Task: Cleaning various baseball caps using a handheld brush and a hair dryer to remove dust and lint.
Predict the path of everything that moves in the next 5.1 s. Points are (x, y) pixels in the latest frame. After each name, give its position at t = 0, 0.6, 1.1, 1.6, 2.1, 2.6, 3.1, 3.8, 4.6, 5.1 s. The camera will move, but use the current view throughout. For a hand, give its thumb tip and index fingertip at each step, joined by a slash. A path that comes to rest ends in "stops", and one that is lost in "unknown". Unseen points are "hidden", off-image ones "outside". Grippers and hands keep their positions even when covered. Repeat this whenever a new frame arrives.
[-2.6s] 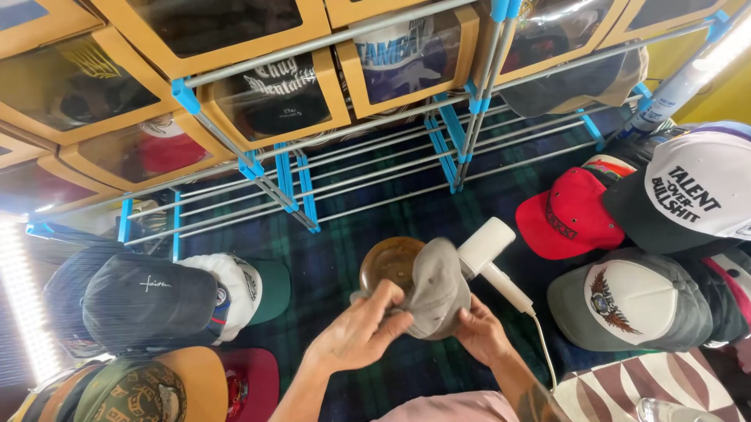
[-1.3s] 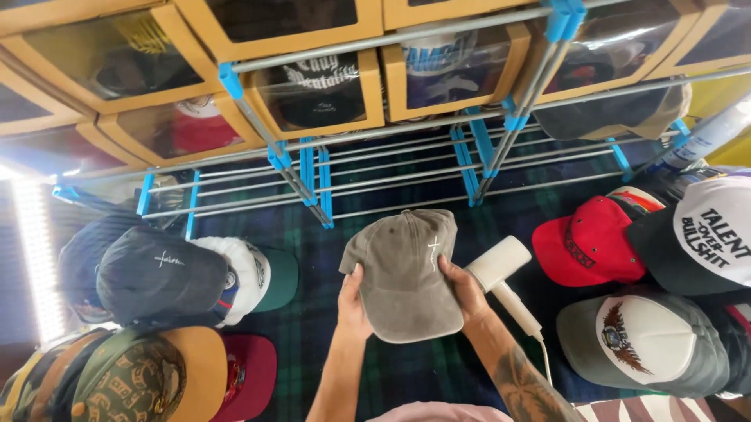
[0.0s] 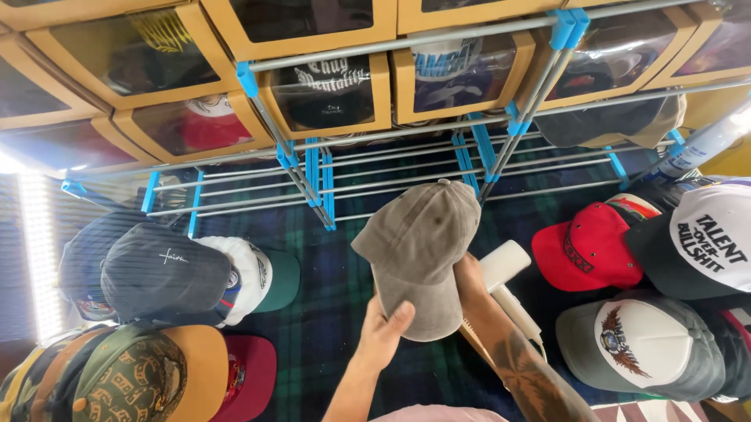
taupe cap with white cross logo: (419, 252) (516, 263) (570, 157) (567, 145) (580, 146) (594, 147) (581, 127) stops
charcoal cap with white cross logo: (164, 275) (164, 275) (164, 275) (164, 275) (164, 275) (164, 275) (164, 275) (164, 275) (182, 257) (185, 279)
left hand: (408, 304)/(416, 284) (472, 237)/(485, 242) (562, 168)/(544, 168) (487, 117)/(489, 118) (556, 141)/(531, 133) (569, 160)/(546, 128) (521, 240)/(519, 219) (313, 318)/(306, 309) (164, 271)/(147, 281) (166, 286)/(154, 296)
right hand: (460, 251)/(442, 242) (570, 261)/(558, 251) (586, 158)/(600, 127) (619, 106)/(624, 92) (634, 104)/(636, 101) (658, 125)/(666, 113) (523, 257)/(519, 241) (477, 323)/(475, 312) (354, 330)/(347, 322) (189, 277)/(163, 225)

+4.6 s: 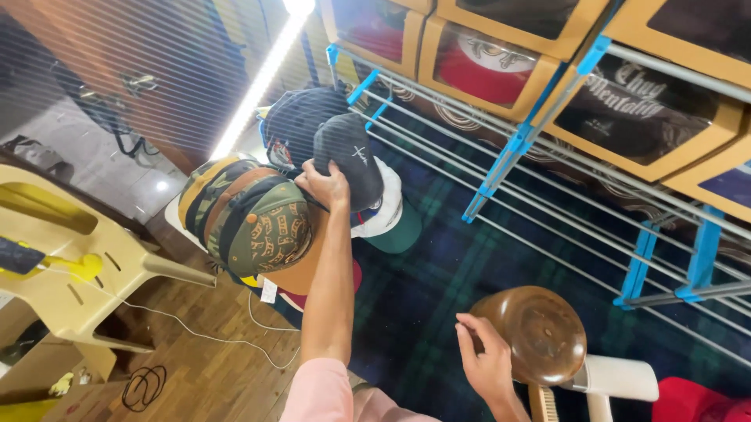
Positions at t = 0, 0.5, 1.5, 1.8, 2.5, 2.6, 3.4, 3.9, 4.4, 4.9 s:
charcoal cap with white cross logo: (349, 161) (374, 186) (553, 363) (550, 345) (537, 352) (534, 354) (525, 347) (531, 355) (522, 351) (522, 351)
left hand: (331, 162)/(315, 161) (359, 182)/(348, 184) (533, 327)/(551, 299) (536, 296)/(537, 299) (533, 281)/(545, 282) (526, 280)/(539, 282) (487, 298)/(502, 288) (517, 288)/(533, 284) (559, 387)/(574, 339) (522, 397)/(547, 392)
right hand: (460, 327)/(456, 315) (374, 186)/(388, 132) (640, 358)/(618, 338) (600, 329)/(609, 315) (584, 316)/(575, 308) (593, 323)/(577, 311) (608, 339)/(578, 314) (610, 334)/(576, 309) (577, 380)/(608, 379) (600, 419)/(610, 420)

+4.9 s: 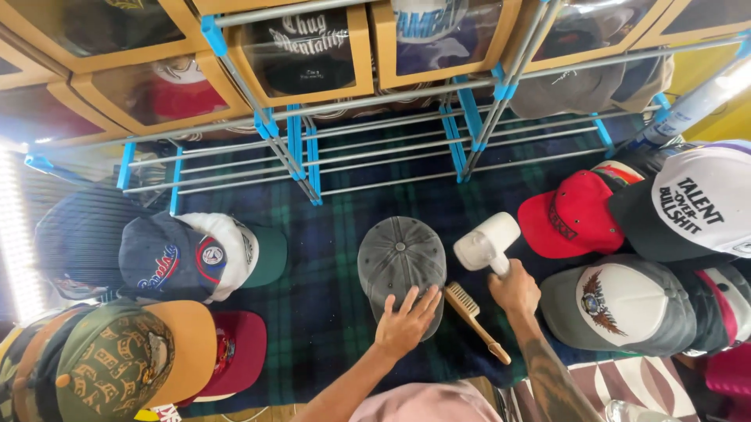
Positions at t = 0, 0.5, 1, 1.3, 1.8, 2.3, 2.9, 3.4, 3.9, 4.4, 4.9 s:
white hair dryer: (488, 246) (484, 324) (467, 324) (482, 333) (500, 272) (344, 252) (480, 368) (472, 294) (489, 226) (463, 229) (468, 229)
left hand: (429, 311)/(440, 293) (387, 320)/(369, 304) (385, 314)/(385, 322) (368, 320)/(375, 323) (365, 315)/(374, 316) (360, 325)/(372, 328) (366, 311)/(380, 315) (366, 310)/(383, 311) (366, 310)/(383, 313) (372, 308)/(380, 321) (376, 306)/(380, 324)
right hand: (496, 276)/(505, 270) (469, 346)/(486, 327) (468, 340)/(475, 329) (490, 345)/(488, 345) (506, 315)/(502, 315) (417, 269)/(420, 264) (523, 403)/(531, 390) (483, 318)/(483, 302) (505, 254)/(517, 252) (467, 259)/(486, 247) (467, 324)/(481, 315)

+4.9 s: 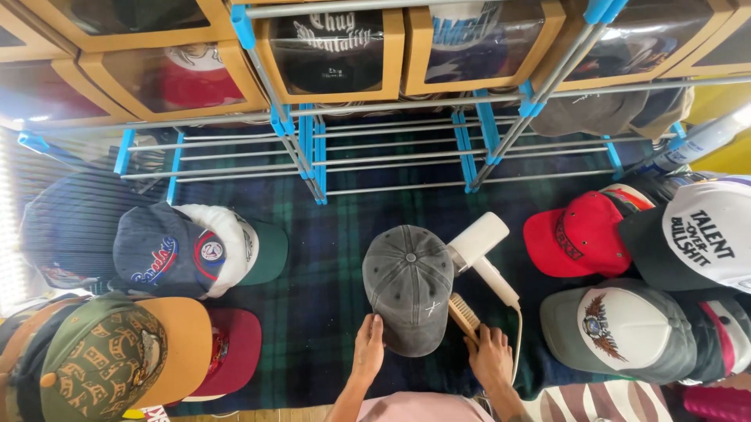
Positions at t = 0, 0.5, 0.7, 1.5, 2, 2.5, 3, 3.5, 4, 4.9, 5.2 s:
wooden hand brush: (469, 325) (434, 312) (453, 254) (463, 316) (471, 260) (467, 332) (423, 315) (436, 361) (468, 341) (395, 344) (398, 366)
left hand: (377, 315)/(380, 332) (375, 310)/(378, 326) (375, 310)/(376, 326) (369, 252)/(376, 237) (385, 223)/(400, 225) (381, 226)/(401, 231) (381, 223)/(399, 229) (383, 224)/(401, 231) (385, 228)/(399, 232) (361, 305)/(376, 298) (356, 304)/(381, 303)
right hand: (465, 337)/(480, 328) (441, 323)/(447, 296) (454, 255)/(455, 241) (475, 308)/(458, 310) (473, 259)/(471, 256) (476, 318)/(463, 332) (428, 330)/(427, 301) (437, 370)/(432, 346) (472, 342)/(463, 335) (405, 354)/(417, 348) (416, 367)/(424, 366)

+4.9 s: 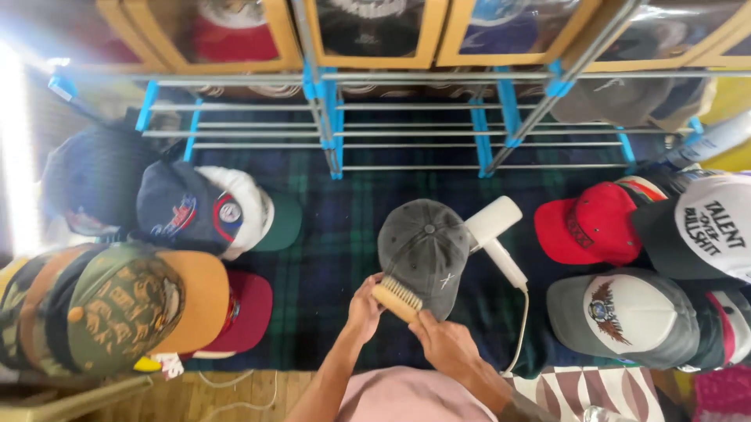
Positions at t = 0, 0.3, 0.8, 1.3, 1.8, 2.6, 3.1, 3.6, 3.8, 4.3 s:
wooden hand brush: (407, 307) (410, 330) (459, 334) (441, 275) (396, 270) (403, 178) (376, 211) (432, 190) (437, 175) (437, 170)
left hand: (370, 275)/(384, 270) (366, 273)/(389, 275) (395, 287)/(393, 290) (395, 289)/(392, 298) (396, 292)/(393, 296) (411, 288)/(390, 253) (418, 285)/(400, 256) (409, 267)/(394, 235) (400, 223)/(399, 199) (387, 202)/(404, 198)
right hand: (413, 322)/(424, 317) (421, 337)/(428, 337) (466, 338)/(477, 338) (441, 302)/(451, 309) (392, 297)/(402, 304) (403, 200)/(402, 176) (376, 204)/(384, 201) (435, 187)/(440, 196) (448, 185)/(442, 176) (439, 192)/(436, 180)

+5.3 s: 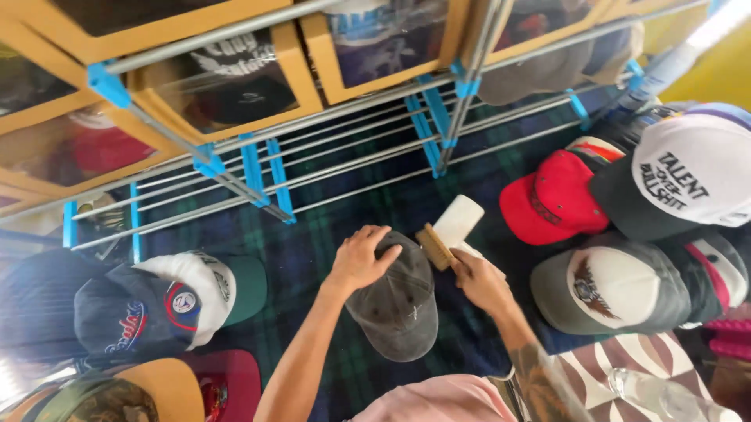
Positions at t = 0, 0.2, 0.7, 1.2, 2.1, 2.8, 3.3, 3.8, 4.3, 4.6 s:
wooden hand brush: (442, 252) (450, 277) (437, 237) (451, 307) (466, 312) (400, 363) (384, 381) (370, 249) (342, 303) (396, 220)
left hand: (400, 253)/(391, 232) (399, 249)/(391, 232) (402, 266)/(386, 242) (398, 278)/(382, 250) (395, 273)/(383, 245) (394, 252)/(387, 228) (376, 249)/(376, 228) (361, 321)/(350, 306) (382, 331)/(375, 323) (378, 331)/(374, 326)
right hand: (450, 263)/(446, 265) (457, 289)/(457, 277) (439, 258)/(435, 241) (456, 321)/(455, 305) (469, 330)/(473, 309) (418, 373)/(417, 354) (400, 387)/(411, 381) (387, 264)/(378, 244) (349, 282)/(343, 287) (414, 227)/(413, 231)

